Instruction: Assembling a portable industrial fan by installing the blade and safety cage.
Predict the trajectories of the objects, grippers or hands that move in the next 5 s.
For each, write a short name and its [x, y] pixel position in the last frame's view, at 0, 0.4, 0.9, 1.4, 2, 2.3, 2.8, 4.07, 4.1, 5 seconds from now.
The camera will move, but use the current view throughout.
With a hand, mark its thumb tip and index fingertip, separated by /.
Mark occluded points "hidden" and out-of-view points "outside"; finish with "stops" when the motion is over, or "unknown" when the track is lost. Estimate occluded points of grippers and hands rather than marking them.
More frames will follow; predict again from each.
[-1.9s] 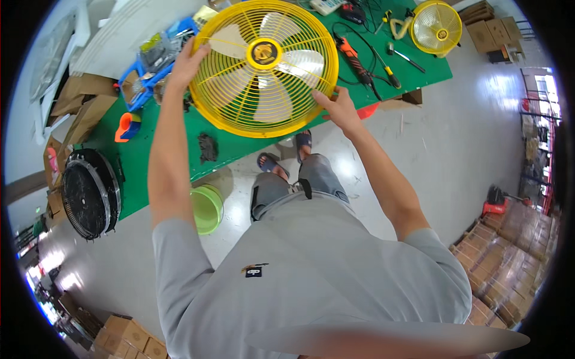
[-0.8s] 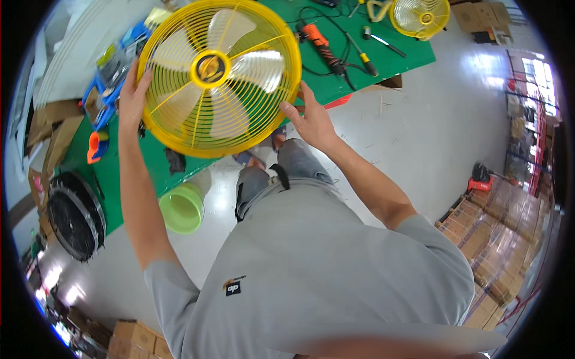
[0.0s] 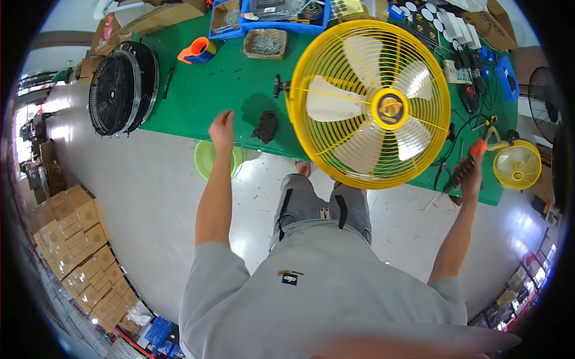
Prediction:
large yellow caged fan: [370, 105] [370, 105] [370, 105] [370, 105] [370, 105] [370, 105] [370, 105] [370, 105] [370, 105] [368, 119]
orange and black corded electric screwdriver: [465, 166] [472, 229] [423, 262] [391, 260] [385, 246] [385, 245] [388, 247] [345, 247] [342, 245] [333, 231]
small black screw: hidden hidden hidden [330, 213] [331, 212] [333, 213] [333, 215] [322, 188] [321, 186] hidden
left hand: [230, 112]/[227, 111] [243, 78]/[239, 78] [272, 139]/[268, 135] [326, 212]/[326, 199] [328, 212]/[330, 202] [329, 214]/[332, 207] [330, 215]/[335, 207] [333, 184]/[320, 166] [333, 181]/[317, 163] [334, 172]/[330, 146]
right hand: [474, 155]/[464, 152] [500, 224]/[485, 203] [459, 286]/[454, 248] [414, 305]/[420, 256] [412, 287]/[411, 235] [411, 284]/[410, 234] [417, 285]/[413, 240] [334, 283]/[357, 247] [328, 280]/[352, 245] [316, 257]/[337, 228]

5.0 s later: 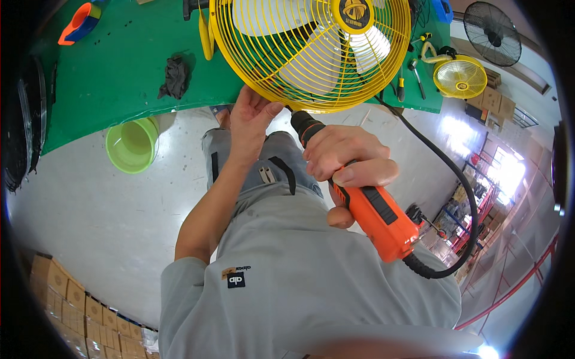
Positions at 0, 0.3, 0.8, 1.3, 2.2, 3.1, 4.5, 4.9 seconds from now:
large yellow caged fan: [313, 31] [314, 31] [309, 28] [315, 9] stops
orange and black corded electric screwdriver: [358, 187] [359, 184] [357, 183] [363, 179] [404, 123] [403, 126] [340, 58] outside
left hand: [282, 104]/[266, 74] [282, 104]/[267, 76] [279, 103]/[264, 76] [114, 59]/[107, 59] [169, 64]/[175, 62] [226, 98]/[232, 92] [229, 45]/[197, 22] [227, 27]/outside
right hand: [326, 227]/[348, 177] [327, 219]/[344, 174] [325, 217]/[330, 175] [350, 221]/[357, 195] [478, 201]/[491, 121] [477, 204]/[499, 105] [402, 200]/[400, 8] [244, 13]/outside

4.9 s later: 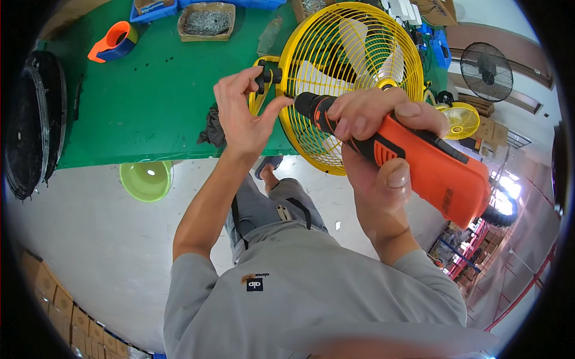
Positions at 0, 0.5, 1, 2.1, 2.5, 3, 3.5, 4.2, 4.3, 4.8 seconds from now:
orange and black corded electric screwdriver: [397, 148] [390, 123] [378, 130] [381, 140] [459, 160] [459, 166] [474, 128] [437, 5] [433, 5] outside
small black screw: hidden hidden hidden hidden hidden [301, 122] [309, 93] hidden hidden hidden
left hand: [284, 98]/[258, 68] [293, 100]/[253, 67] [231, 91]/[219, 81] [147, 64]/[144, 65] [236, 80]/[227, 69] [295, 124]/[290, 103] [305, 96]/[307, 78] [322, 5]/[331, 1] [322, 6]/[330, 2] [317, 15]/[319, 14]
right hand: [397, 200]/[408, 108] [394, 145]/[392, 76] [369, 163]/[373, 85] [367, 207]/[365, 121] [500, 221]/[506, 146] [500, 218]/[505, 145] [508, 154]/[500, 91] outside outside outside

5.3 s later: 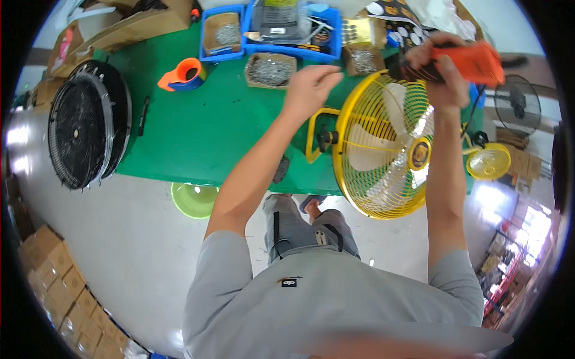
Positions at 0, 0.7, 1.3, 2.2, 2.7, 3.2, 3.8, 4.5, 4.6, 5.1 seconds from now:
orange and black corded electric screwdriver: [447, 65] [502, 165] [515, 179] [524, 169] [493, 81] [485, 76] [475, 67] [497, 100] [498, 111] [507, 183]
left hand: [328, 77]/[324, 68] [194, 105]/[188, 108] [402, 133]/[407, 115] [449, 138]/[451, 128] [417, 76]/[416, 74] [413, 77]/[410, 77] [402, 71]/[396, 72] [384, 50]/[374, 44] [295, 51]/[286, 51] [225, 101]/[220, 99]
right hand: [444, 61]/[431, 38] [530, 185]/[528, 153] [533, 197]/[535, 169] [531, 182]/[533, 154] [493, 74]/[487, 63] [482, 69]/[476, 60] [468, 69]/[464, 60] [509, 106]/[500, 82] [522, 125]/[516, 108] [522, 192]/[521, 178]

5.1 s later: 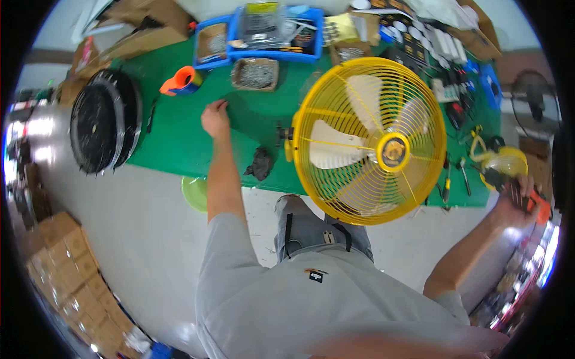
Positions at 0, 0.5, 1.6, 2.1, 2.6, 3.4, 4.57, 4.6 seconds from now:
orange and black corded electric screwdriver: [518, 195] [509, 219] [524, 208] [499, 158] [495, 157] [483, 148] [486, 262] [483, 266]
left hand: [224, 103]/[220, 101] [318, 125]/[321, 119] [454, 161]/[455, 156] [434, 139]/[433, 138] [429, 134]/[428, 131] [429, 132]/[432, 128] [209, 104]/[206, 107] [210, 105]/[208, 107]
right hand: [535, 207]/[535, 189] [529, 246]/[537, 213] [530, 210]/[532, 182] [492, 146]/[494, 138] [488, 148]/[488, 135] [467, 154]/[472, 126] [504, 283]/[513, 260] [502, 285]/[510, 262]

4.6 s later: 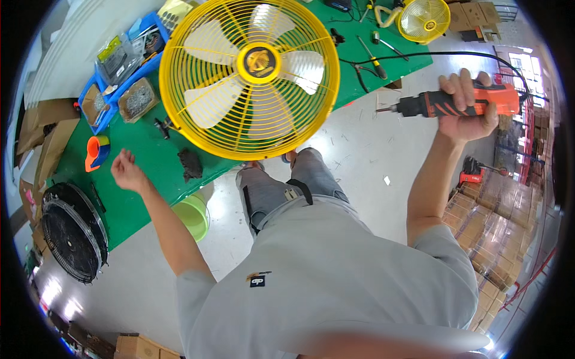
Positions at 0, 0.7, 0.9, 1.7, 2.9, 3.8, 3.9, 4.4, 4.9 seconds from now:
orange and black corded electric screwdriver: [458, 103] [467, 111] [467, 108] [435, 107] [407, 126] [379, 126] [372, 130] [355, 34] [336, 41]
left hand: [122, 153]/[123, 156] [359, 149]/[358, 138] [367, 145]/[367, 133] [339, 120]/[339, 103] [315, 121]/[304, 111] [310, 127]/[303, 117] [314, 128]/[306, 116] [269, 166]/[260, 165] [197, 173]/[179, 163]
right hand: [496, 110]/[486, 80] [484, 117]/[474, 87] [482, 113]/[470, 85] [429, 121]/[415, 96] [392, 144]/[387, 123] [367, 145]/[353, 129] [374, 149]/[358, 133] [351, 21]/[350, 25] [331, 40]/[346, 33]

